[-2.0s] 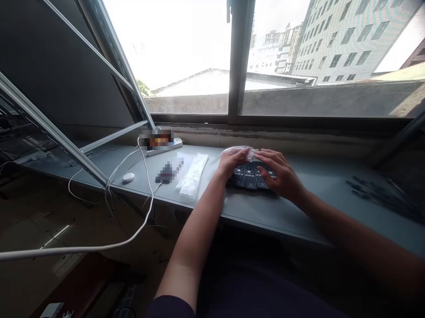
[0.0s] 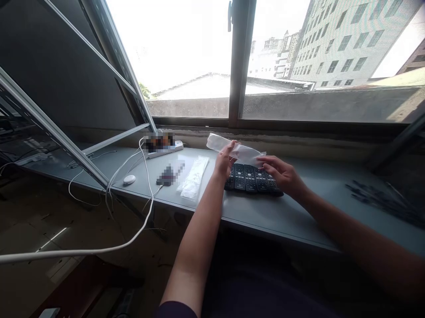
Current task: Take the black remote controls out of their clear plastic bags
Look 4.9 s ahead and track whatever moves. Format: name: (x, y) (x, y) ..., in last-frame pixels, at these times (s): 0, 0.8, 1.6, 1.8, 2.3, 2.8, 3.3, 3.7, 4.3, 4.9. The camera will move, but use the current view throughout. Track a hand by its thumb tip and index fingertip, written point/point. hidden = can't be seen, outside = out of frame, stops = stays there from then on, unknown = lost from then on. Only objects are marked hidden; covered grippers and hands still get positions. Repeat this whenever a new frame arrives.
clear plastic bag: (235, 149) (234, 151) (239, 153) (237, 151) (242, 153) stops
left hand: (235, 141)/(237, 142) (245, 147)/(244, 150) (257, 160)/(254, 156) (257, 160)/(253, 157) (258, 159)/(256, 158) (256, 157)/(256, 157) (255, 153)/(257, 156) (255, 152)/(256, 155) (255, 152)/(257, 157) (257, 153)/(261, 156)
right hand: (264, 166)/(257, 161) (262, 169)/(255, 159) (258, 166)/(260, 167) (258, 166)/(259, 166) (261, 167)/(256, 164) (258, 170)/(253, 162) (257, 172)/(252, 163) stops

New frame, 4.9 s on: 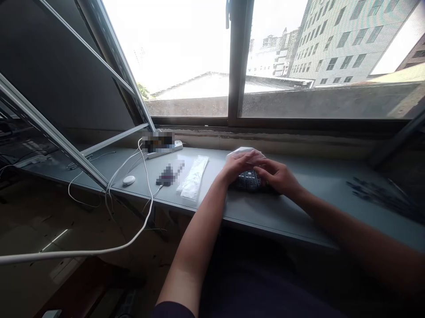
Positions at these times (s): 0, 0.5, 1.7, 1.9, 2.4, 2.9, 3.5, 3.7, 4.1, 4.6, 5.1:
clear plastic bag: (243, 151) (243, 151) (245, 154) (241, 154) (236, 156) (232, 153) (228, 150) stops
black remote control: hidden hidden hidden (271, 179) (271, 179) (271, 179) (271, 176) (272, 173) (279, 163) (274, 162) (273, 160)
left hand: (257, 151)/(260, 155) (255, 150)/(258, 155) (248, 147)/(254, 151) (235, 144)/(243, 146) (213, 148)/(220, 145) (232, 145)/(234, 143) (221, 146)/(223, 143) stops
right hand: (254, 169)/(252, 165) (255, 170)/(253, 164) (252, 177)/(246, 165) (255, 176)/(247, 167) (256, 174)/(248, 168) (253, 179)/(247, 165) (265, 172)/(262, 159) (268, 173)/(268, 156) (271, 165)/(273, 161) (273, 156)/(263, 157) (274, 155)/(264, 156)

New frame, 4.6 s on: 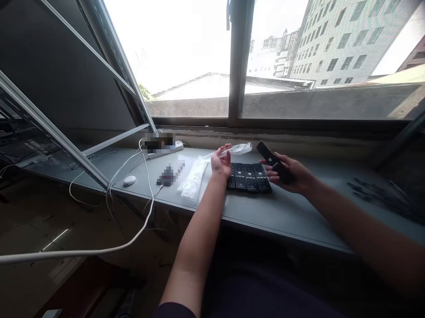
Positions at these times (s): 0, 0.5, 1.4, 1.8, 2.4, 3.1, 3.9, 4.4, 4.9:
black remote control: (275, 163) (274, 161) (270, 162) (270, 160) (273, 156) (276, 161) (262, 165) (260, 169) (254, 165)
left hand: (223, 149)/(223, 146) (222, 149)/(223, 146) (222, 149)/(222, 147) (222, 150)/(222, 147) (222, 150)/(222, 147) (222, 150)/(222, 147) (212, 149)/(217, 145) (249, 149)/(250, 148) (239, 143)/(236, 141)
right hand: (273, 156)/(264, 158) (274, 156)/(264, 156) (274, 156)/(266, 156) (271, 158)/(265, 156) (267, 161)/(268, 152) (264, 164)/(266, 157) (262, 163)/(258, 157) (258, 168)/(255, 162) (257, 169)/(258, 177)

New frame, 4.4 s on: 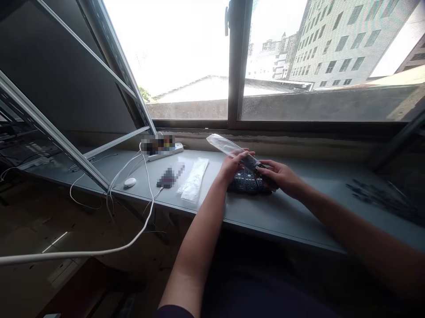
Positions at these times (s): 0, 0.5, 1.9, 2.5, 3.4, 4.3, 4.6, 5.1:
clear plastic bag: (231, 149) (222, 148) (239, 143) (238, 144) (237, 157) (240, 152) (241, 158) (243, 159)
black remote control: (259, 170) (253, 167) (254, 156) (253, 157) (246, 163) (244, 156) stops
left hand: (249, 151)/(249, 150) (238, 145)/(235, 143) (259, 156)/(252, 165) (258, 157)/(253, 169) (242, 147)/(246, 147) (262, 158)/(264, 154) (238, 145)/(242, 145) (253, 151)/(254, 151)
right hand: (258, 170)/(254, 163) (257, 171)/(257, 178) (263, 163)/(260, 166) (263, 164)/(261, 167) (259, 170)/(260, 173) (256, 172)/(260, 178) (259, 170)/(267, 180) (259, 170)/(262, 184)

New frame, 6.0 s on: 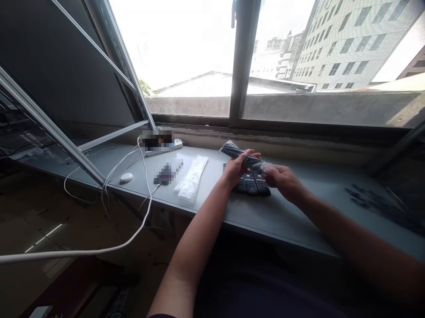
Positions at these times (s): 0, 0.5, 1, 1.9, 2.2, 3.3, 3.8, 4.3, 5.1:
clear plastic bag: (246, 159) (244, 158) (253, 165) (254, 159) (248, 154) (253, 163) (220, 171) (218, 177) (217, 177)
black remote control: (242, 157) (239, 156) (250, 162) (252, 158) (245, 152) (252, 161) (220, 168) (219, 172) (219, 172)
left hand: (250, 150)/(254, 151) (236, 147)/(240, 145) (257, 155)/(262, 153) (253, 151)/(251, 156) (241, 148)/(239, 149) (248, 150)/(249, 152) (222, 158)/(219, 154) (223, 169)/(222, 164) (204, 172)/(196, 166)
right hand: (260, 167)/(267, 178) (269, 159)/(271, 168) (261, 166)/(255, 175) (264, 171)/(257, 157) (270, 165)/(267, 151) (259, 167)/(258, 167) (262, 165)/(257, 169) (259, 168)/(255, 171) (257, 169)/(255, 173)

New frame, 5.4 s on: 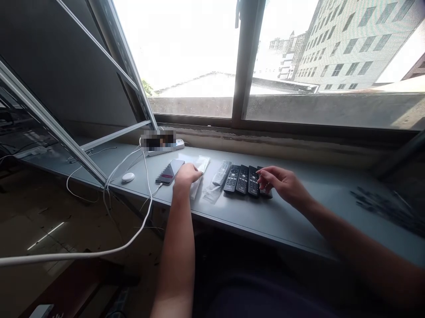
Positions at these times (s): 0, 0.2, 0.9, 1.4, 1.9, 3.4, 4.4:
clear plastic bag: (198, 175) (198, 175) (198, 176) (198, 176) (258, 146) (249, 153) (250, 155)
left hand: (202, 176)/(199, 177) (202, 176)/(199, 178) (201, 176)/(196, 170) (200, 173)/(194, 167) (245, 134)/(246, 128) (265, 159)/(265, 158) (256, 154)/(255, 154)
right hand: (260, 172)/(258, 177) (261, 171)/(257, 177) (261, 172)/(258, 179) (262, 170)/(259, 178) (259, 177)/(260, 159) (266, 169)/(267, 163) (262, 175)/(255, 167)

